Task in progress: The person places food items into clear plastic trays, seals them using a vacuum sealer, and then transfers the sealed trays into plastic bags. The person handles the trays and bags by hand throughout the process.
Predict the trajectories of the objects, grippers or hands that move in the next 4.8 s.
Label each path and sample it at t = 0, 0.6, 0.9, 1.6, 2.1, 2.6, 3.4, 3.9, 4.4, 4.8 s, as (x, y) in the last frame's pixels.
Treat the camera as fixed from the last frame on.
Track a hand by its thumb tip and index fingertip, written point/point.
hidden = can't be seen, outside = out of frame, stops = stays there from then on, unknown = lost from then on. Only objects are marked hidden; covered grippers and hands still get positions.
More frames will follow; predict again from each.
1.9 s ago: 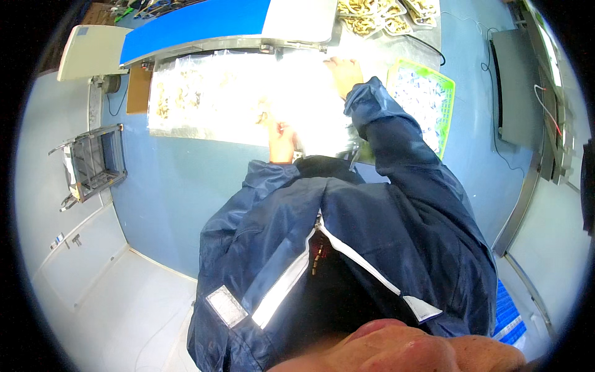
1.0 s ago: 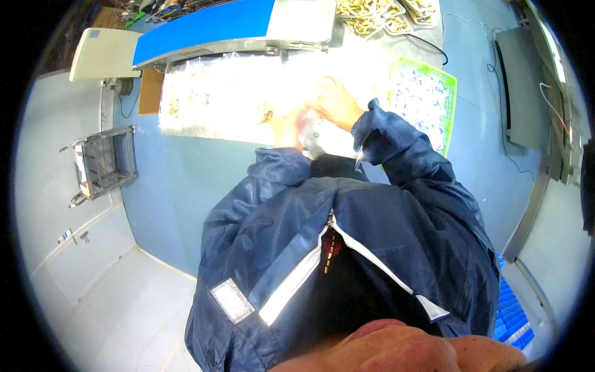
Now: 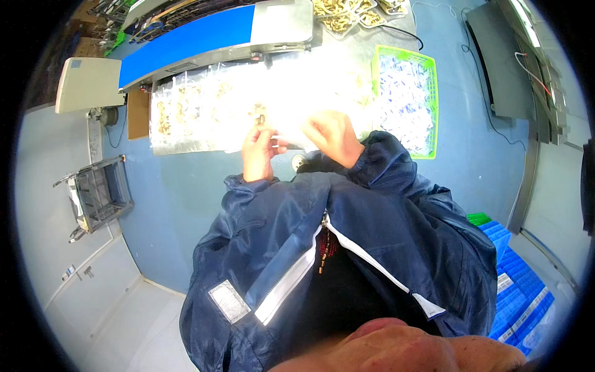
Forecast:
clear plastic bag: (302, 119) (298, 111) (299, 114) (319, 102) (314, 112) (332, 113) (345, 114) (354, 101) (318, 119) (311, 126)
clear tray of dried slices: (361, 88) (356, 73) (354, 67) (327, 144) (334, 147) (346, 137) (353, 128) (361, 107) (315, 116) (307, 124)
left hand: (276, 127)/(278, 127) (260, 137)/(259, 125) (263, 131)/(258, 122) (302, 106)/(299, 97) (308, 124)/(304, 117) (316, 128)/(314, 121) (333, 125)/(334, 117) (354, 134)/(361, 122) (293, 108)/(298, 104) (284, 114)/(289, 112)
right hand: (301, 131)/(309, 130) (319, 75)/(328, 71) (372, 67)/(370, 50) (360, 158)/(354, 158) (367, 159)/(363, 158) (365, 156)/(362, 156) (356, 138)/(356, 137) (358, 118)/(356, 118) (397, 97)/(402, 96) (405, 93)/(407, 93)

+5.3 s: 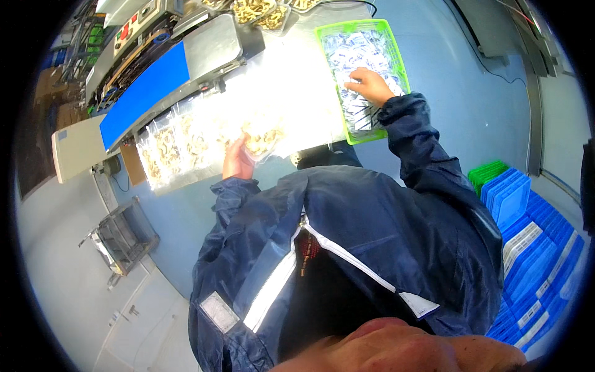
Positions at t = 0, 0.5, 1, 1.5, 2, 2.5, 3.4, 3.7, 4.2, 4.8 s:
clear plastic bag: (271, 136) (261, 153) (245, 162) (186, 156) (159, 159) (148, 164) stops
clear tray of dried slices: (264, 139) (252, 159) (248, 159) (187, 161) (160, 166) (149, 168) stops
small white and blue sachet: (351, 81) (268, 127) (224, 155) hidden hidden hidden hidden hidden hidden hidden
clear plastic bag: hidden hidden hidden hidden (296, 106) (290, 114) (272, 119) (259, 110) (261, 117) (264, 110)
clear tray of dried slices: hidden hidden hidden hidden hidden hidden (239, 0) (250, 1) (250, 4) (252, 23)
left hand: (240, 137)/(246, 132) (227, 166)/(233, 153) (222, 179)/(227, 161) (178, 182)/(180, 170) (159, 180)/(162, 177) (245, 135)/(251, 132) (259, 121)/(259, 119) (251, 138)/(247, 132) (250, 141)/(247, 139) (251, 136)/(245, 134)
right hand: (348, 86)/(352, 79) (273, 130)/(269, 117) (229, 160)/(222, 148) (254, 74)/(259, 65) (300, 64)/(312, 62) (262, 135)/(276, 133) (267, 120)/(272, 119) outside outside (296, 23)/(299, 31)

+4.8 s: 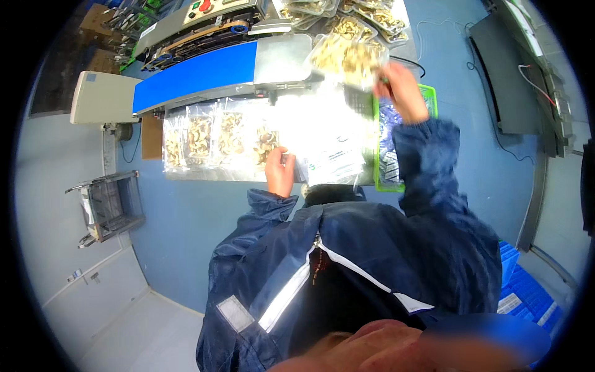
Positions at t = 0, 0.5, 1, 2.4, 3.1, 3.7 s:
clear plastic bag: (302, 135) (318, 124) (338, 132) (324, 162) (320, 162) (313, 163)
clear tray of dried slices: (349, 59) (347, 184) (344, 183) (334, 159) (330, 157) (316, 163)
left hand: (292, 155)/(286, 152) (314, 158)/(311, 150) (331, 169)/(331, 163) (302, 148)/(300, 143) (301, 148)/(299, 142) (288, 154)/(287, 148)
right hand: (374, 72)/(373, 79) (371, 188)/(367, 187) (352, 183)/(351, 184) (392, 173)/(396, 166) (415, 121)/(418, 123) (417, 125)/(415, 123)

